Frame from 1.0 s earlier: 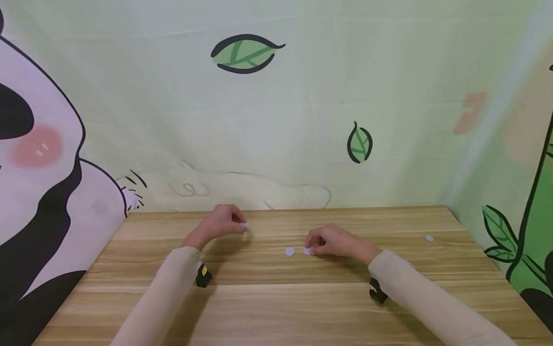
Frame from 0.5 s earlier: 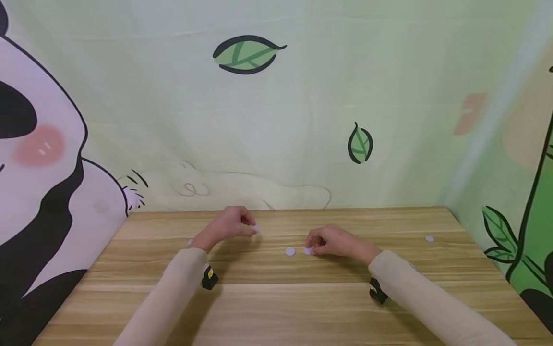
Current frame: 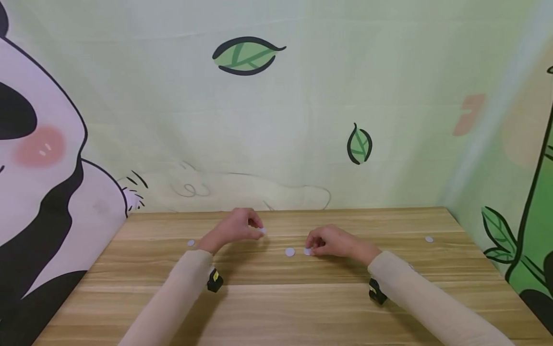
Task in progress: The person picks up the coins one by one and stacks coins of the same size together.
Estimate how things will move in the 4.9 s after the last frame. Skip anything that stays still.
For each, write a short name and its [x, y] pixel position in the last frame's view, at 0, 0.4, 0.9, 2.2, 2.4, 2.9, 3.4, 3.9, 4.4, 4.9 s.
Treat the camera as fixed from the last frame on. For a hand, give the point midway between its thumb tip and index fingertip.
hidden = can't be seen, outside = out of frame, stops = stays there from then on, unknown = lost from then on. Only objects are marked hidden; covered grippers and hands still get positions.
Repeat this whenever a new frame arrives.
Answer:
medium silver coin: [263, 231] [269, 234] [278, 235] [295, 242] [295, 241] [297, 247] [302, 248] [305, 250] stops
left hand: [260, 228] [266, 230] [274, 231] [290, 238] [291, 237] [293, 241] [296, 243] stops

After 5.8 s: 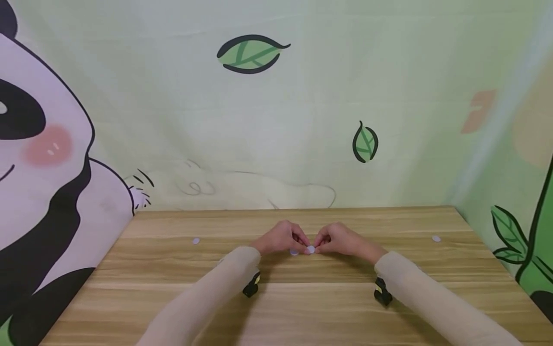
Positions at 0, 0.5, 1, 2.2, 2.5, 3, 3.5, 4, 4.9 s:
right hand: [310, 243] [310, 243] [332, 235] [400, 226] [406, 225] [419, 226] [421, 229] stops

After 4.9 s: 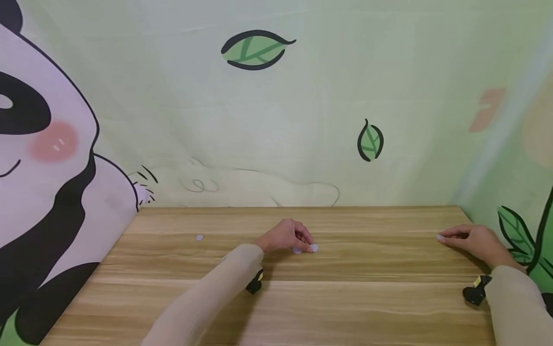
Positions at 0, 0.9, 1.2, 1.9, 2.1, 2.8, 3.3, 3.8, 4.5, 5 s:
small silver coin: [440, 237] [440, 233] [433, 229] [419, 223] [418, 223] [411, 223] [404, 223] [396, 222] [391, 224] [382, 227]
right hand: [425, 231] [425, 227] [420, 225] [405, 220] [404, 219] [398, 220] [391, 218] [383, 218] [379, 220] [371, 221]

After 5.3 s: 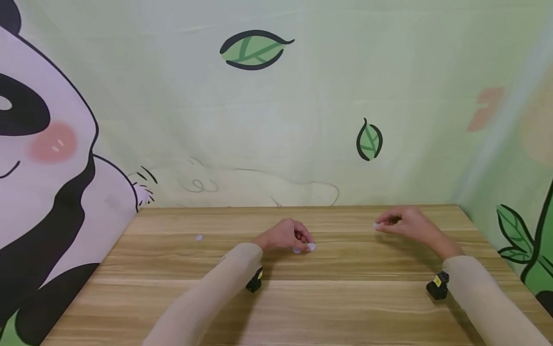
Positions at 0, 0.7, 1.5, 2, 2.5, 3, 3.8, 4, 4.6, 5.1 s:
small silver coin: [378, 226] [364, 232] [348, 232] [338, 237] [329, 242] stops
right hand: [366, 222] [354, 229] [340, 229] [330, 233] [322, 237] stops

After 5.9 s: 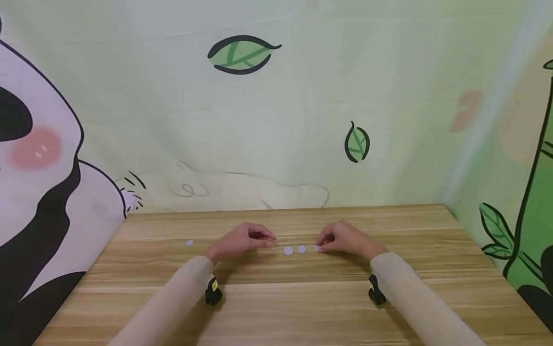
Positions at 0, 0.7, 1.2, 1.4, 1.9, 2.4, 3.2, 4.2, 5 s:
left hand: [271, 236] [221, 219] [201, 223] [193, 227] [189, 235] [192, 236] [192, 238] stops

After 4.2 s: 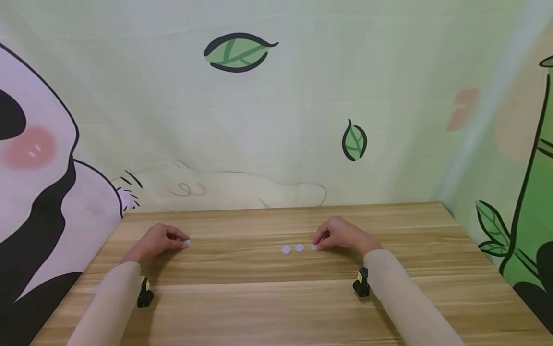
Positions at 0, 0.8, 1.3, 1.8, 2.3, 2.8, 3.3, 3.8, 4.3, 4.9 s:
small silver coin: [187, 242] [188, 241] [196, 238] [205, 236] [215, 236] [235, 237] [256, 236] [272, 237] [273, 235] [280, 236]
left hand: [194, 236] [194, 236] [202, 232] [208, 231] [218, 232] [236, 232] [255, 231] [270, 233] [271, 231] [278, 231]

